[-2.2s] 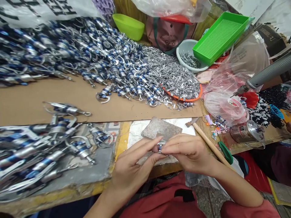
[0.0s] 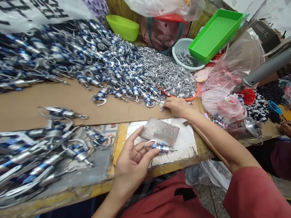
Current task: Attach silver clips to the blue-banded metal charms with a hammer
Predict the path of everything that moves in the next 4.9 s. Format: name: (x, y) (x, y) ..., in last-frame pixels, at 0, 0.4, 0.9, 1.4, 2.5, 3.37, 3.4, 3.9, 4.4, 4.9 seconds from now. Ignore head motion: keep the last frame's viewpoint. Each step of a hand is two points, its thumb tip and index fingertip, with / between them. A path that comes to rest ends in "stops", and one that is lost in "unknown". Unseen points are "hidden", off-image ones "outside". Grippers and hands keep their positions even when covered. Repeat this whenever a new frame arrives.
wooden-handled hammer: (200, 136) (200, 136) (200, 136) (200, 136) (198, 131) (191, 148) (191, 149) (210, 141) stops
left hand: (158, 146)/(142, 127) (158, 146)/(144, 128) (158, 146)/(145, 128) (158, 146)/(147, 128) (157, 148)/(160, 143) (159, 146)/(141, 125) (159, 146)/(142, 125) (156, 150)/(157, 145) (157, 148)/(157, 132) (156, 150)/(159, 150)
right hand: (169, 106)/(166, 109) (159, 115)/(160, 118) (165, 114)/(163, 117) (166, 143)/(158, 147) (193, 135)/(185, 127) (193, 152)/(178, 140) (193, 152)/(180, 140) (183, 116)/(178, 114) (164, 132)/(161, 134) (167, 158)/(161, 156)

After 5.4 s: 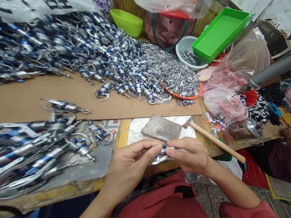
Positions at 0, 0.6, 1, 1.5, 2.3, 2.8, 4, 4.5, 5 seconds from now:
wooden-handled hammer: (214, 139) (214, 139) (214, 139) (214, 139) (212, 139) (207, 132) (204, 123) (218, 130) (218, 130)
blue-banded metal charm: (163, 151) (165, 145) (164, 144) (165, 143) (165, 144) (165, 143) hidden hidden hidden
blue-banded metal charm: (65, 106) (65, 106) (65, 106) (65, 106) (65, 106) (65, 106) (65, 106) outside hidden
left hand: (161, 147)/(165, 148) (167, 147)/(155, 128) (164, 146)/(150, 125) stops
right hand: (173, 155)/(165, 154) (174, 113)/(170, 112) (166, 100)/(161, 102) (168, 107)/(165, 109) (194, 132)/(188, 127) (202, 142)/(199, 124) (201, 123)/(200, 118) (191, 116)/(190, 113) (188, 115)/(186, 111)

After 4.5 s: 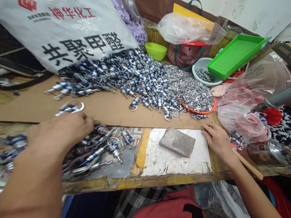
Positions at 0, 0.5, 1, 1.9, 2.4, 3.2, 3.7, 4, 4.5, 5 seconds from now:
blue-banded metal charm: (134, 104) (134, 104) (134, 104) (175, 150) (176, 150) (176, 162) (178, 157) stops
left hand: (99, 114)/(86, 123) (95, 106)/(86, 110) (137, 105)/(135, 102) (174, 152)/(179, 144) (174, 152)/(181, 148) (174, 156)/(176, 158) (178, 156)/(169, 137) (180, 158)/(167, 136) (180, 157)/(163, 132) (181, 158)/(165, 133)
right hand: (204, 130)/(203, 127) (201, 129)/(199, 125) (181, 120)/(179, 118) (180, 151)/(175, 144) (179, 151)/(178, 142) (184, 165)/(177, 164) (182, 122)/(178, 122) (175, 115)/(170, 112) (185, 156)/(178, 159) (177, 153)/(174, 155)

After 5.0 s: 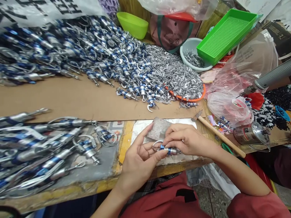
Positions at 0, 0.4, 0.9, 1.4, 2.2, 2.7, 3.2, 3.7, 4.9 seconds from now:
wooden-handled hammer: (218, 134) (217, 134) (203, 135) (201, 152) (215, 146) stops
left hand: (169, 149)/(151, 124) (168, 149)/(151, 125) (169, 148)/(151, 124) (169, 148)/(150, 124) (164, 150)/(166, 150) (165, 148)/(166, 130) (166, 152)/(168, 153) (167, 154)/(169, 152) (171, 150)/(155, 124)
right hand: (165, 144)/(162, 147) (203, 126)/(197, 124) (205, 141)/(201, 128) (204, 154)/(189, 146) (164, 105)/(161, 108) (172, 147)/(160, 137) (178, 158)/(172, 158) (177, 158)/(170, 157) (171, 149)/(164, 149)

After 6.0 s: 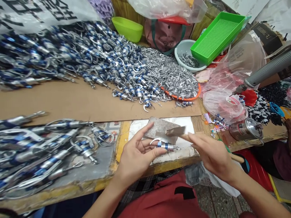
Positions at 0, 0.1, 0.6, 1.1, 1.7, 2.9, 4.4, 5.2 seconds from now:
wooden-handled hammer: (200, 142) (200, 142) (201, 136) (204, 139) (208, 142) stops
blue-banded metal charm: (165, 146) (166, 146) (166, 146) (164, 145) (157, 141) (165, 149) (165, 147) (162, 144)
left hand: (168, 146)/(152, 123) (169, 146)/(152, 123) (168, 147)/(159, 129) (159, 145)/(160, 140) (159, 144)/(159, 130) (161, 152)/(164, 154) (166, 147)/(151, 127) (167, 148)/(153, 127)
right hand: (200, 144)/(189, 133) (201, 149)/(186, 139) (199, 142)/(195, 128) (161, 106)/(158, 109) (161, 144)/(159, 146) (175, 156)/(166, 157) (174, 110)/(169, 107) (171, 146)/(162, 144)

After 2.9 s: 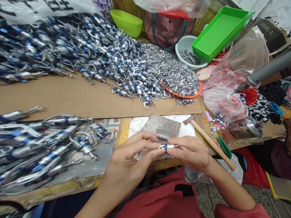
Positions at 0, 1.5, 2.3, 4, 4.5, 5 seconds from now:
wooden-handled hammer: (209, 140) (209, 140) (209, 140) (200, 126) (196, 152) (196, 152)
blue-banded metal charm: (165, 147) (165, 144) (162, 141) (56, 122) hidden hidden
bunch of blue-banded metal charms: (37, 153) (37, 153) (37, 153) (37, 153) (37, 153) outside
left hand: (161, 149)/(164, 151) (166, 145)/(151, 125) (167, 145)/(153, 125) (78, 134)/(29, 117) unknown
right hand: (176, 153)/(166, 154) (174, 107)/(169, 104) (171, 143)/(162, 141) (198, 127)/(195, 118) (68, 177)/(65, 130) (47, 182)/(27, 136)

